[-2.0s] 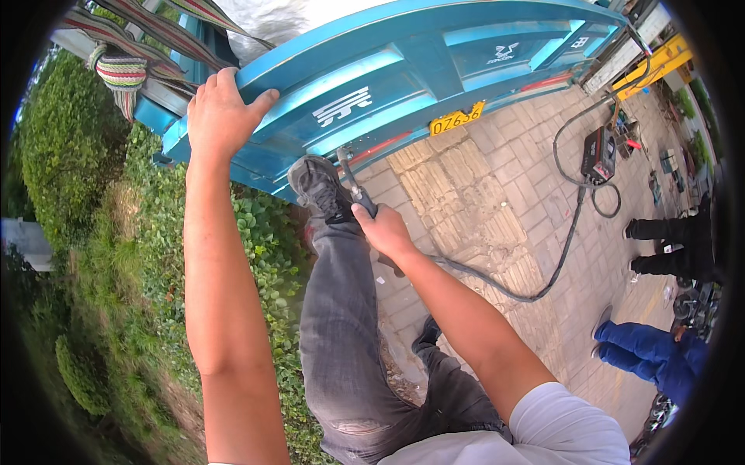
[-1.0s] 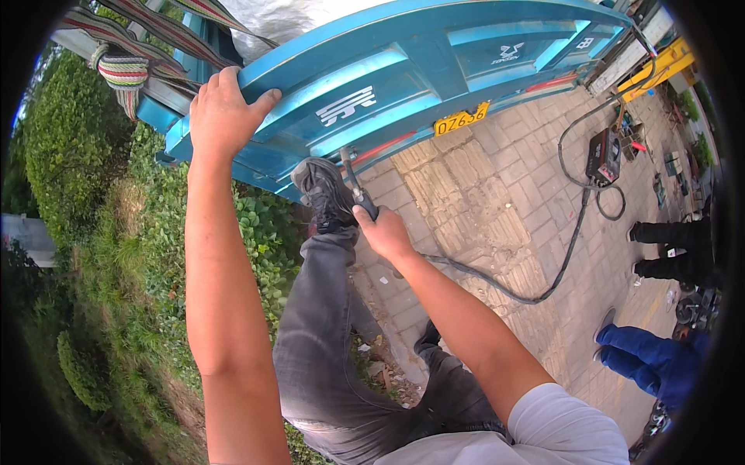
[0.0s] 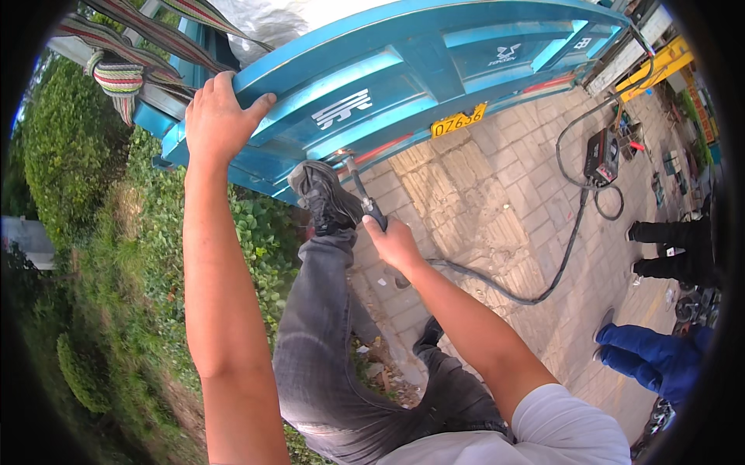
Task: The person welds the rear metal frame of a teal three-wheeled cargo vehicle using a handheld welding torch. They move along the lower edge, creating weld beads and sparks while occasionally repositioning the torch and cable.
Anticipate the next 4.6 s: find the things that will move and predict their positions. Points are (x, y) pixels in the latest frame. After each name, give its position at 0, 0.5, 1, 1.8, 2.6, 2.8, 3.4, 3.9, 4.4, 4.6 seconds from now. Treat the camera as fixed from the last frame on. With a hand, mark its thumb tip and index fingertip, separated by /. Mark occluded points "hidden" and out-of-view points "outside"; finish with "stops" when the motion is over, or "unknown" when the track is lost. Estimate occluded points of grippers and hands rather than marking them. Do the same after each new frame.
black welding torch with cable: (372, 210) (366, 204) (363, 205) (362, 206) (368, 206) (367, 204) (367, 202) (387, 209) (387, 194) (384, 193)
right hand: (364, 220)/(377, 236) (358, 211)/(371, 226) (355, 212)/(370, 227) (355, 214)/(370, 229) (359, 213)/(373, 231) (359, 210)/(374, 228) (359, 209)/(374, 229) (379, 211)/(384, 219) (379, 194)/(386, 207) (376, 192)/(383, 205)

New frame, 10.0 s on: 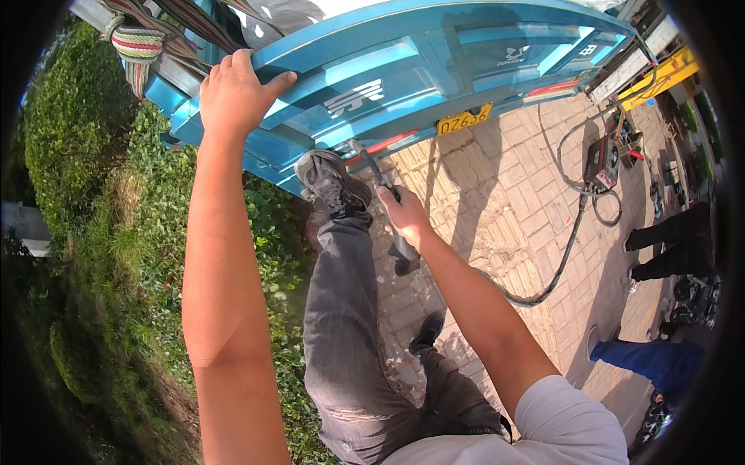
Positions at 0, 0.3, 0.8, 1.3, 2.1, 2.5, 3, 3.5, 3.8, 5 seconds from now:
black welding torch with cable: (389, 188) (388, 187) (394, 189) (388, 188) (393, 190) (389, 187) (392, 188) (430, 226) (422, 235) (383, 177)
right hand: (379, 188)/(383, 203) (377, 187)/(381, 202) (384, 188)/(383, 201) (378, 188)/(380, 202) (384, 187)/(384, 201) (379, 186)/(380, 201) (384, 187)/(384, 201) (425, 226)/(422, 235) (417, 242)/(420, 233) (412, 196)/(419, 191)

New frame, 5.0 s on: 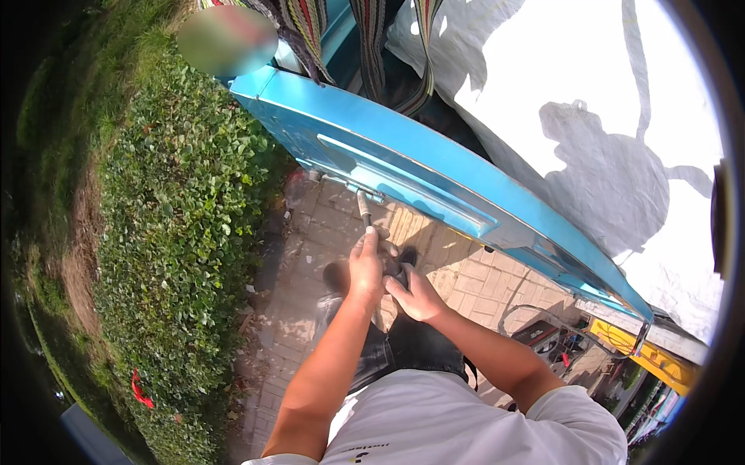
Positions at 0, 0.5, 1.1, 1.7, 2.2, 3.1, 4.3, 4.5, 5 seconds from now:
left hand: (369, 227)/(384, 234) (368, 217)/(378, 214) (369, 215)/(379, 214) stops
right hand: (383, 281)/(393, 273) (386, 261)/(404, 251) stops

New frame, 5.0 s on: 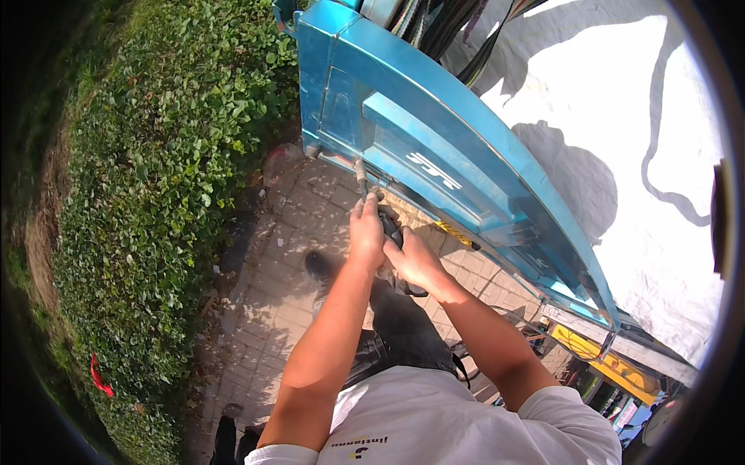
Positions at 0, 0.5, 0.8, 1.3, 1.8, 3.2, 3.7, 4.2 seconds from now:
black welding torch with cable: (385, 220) (386, 219) (386, 220) (385, 220) (387, 219) (386, 331) (393, 381) (282, 355)
left hand: (371, 194)/(382, 197) (371, 192)/(382, 195) (372, 195)/(383, 199) (370, 193)/(381, 196) (373, 192)/(384, 194) (374, 348)/(378, 331) (388, 395)/(383, 375) (295, 372)/(287, 358)
right hand: (384, 243)/(399, 240) (383, 241)/(397, 242) (382, 245)/(398, 245) (381, 241)/(398, 240) (382, 241)/(398, 239) (406, 391)/(401, 392) (409, 400)/(404, 401) (401, 382)/(401, 381)

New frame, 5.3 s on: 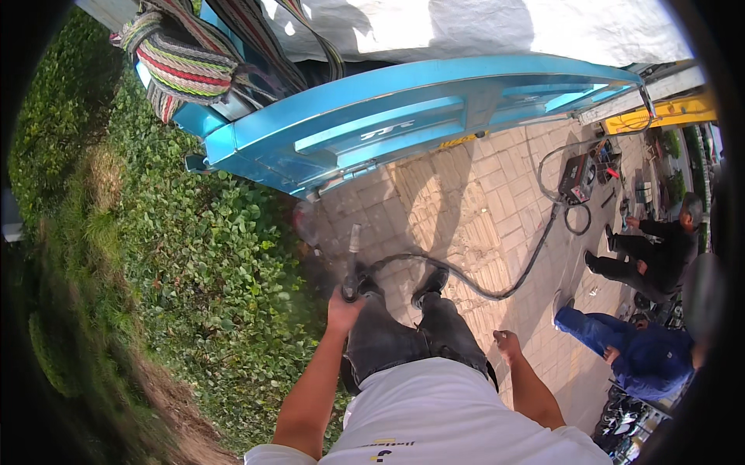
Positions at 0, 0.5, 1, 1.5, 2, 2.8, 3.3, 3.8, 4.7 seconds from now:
black welding torch with cable: (350, 282) (335, 269) (328, 263) (332, 323) (381, 343) (432, 347) (438, 347) (442, 344) (445, 344)
hammer with dark handle: (609, 198) (609, 198) (609, 198) (590, 247) (521, 229) (384, 177) (378, 163) (372, 178) (383, 185)
left hand: (364, 297)/(352, 292) (349, 283)/(340, 270) (349, 269)/(334, 253) (357, 318)/(341, 306) (403, 341)/(388, 338) (444, 335)/(433, 341) (449, 336)/(438, 343) (454, 332)/(439, 338) (458, 333)/(443, 340)
right hand: (493, 332)/(494, 335) (486, 322)/(488, 326) (570, 293)/(581, 295) (627, 261)/(631, 250) (563, 247)/(571, 239) (419, 188)/(429, 174) (417, 181)/(429, 171) (415, 189)/(425, 176) (430, 192)/(438, 179)

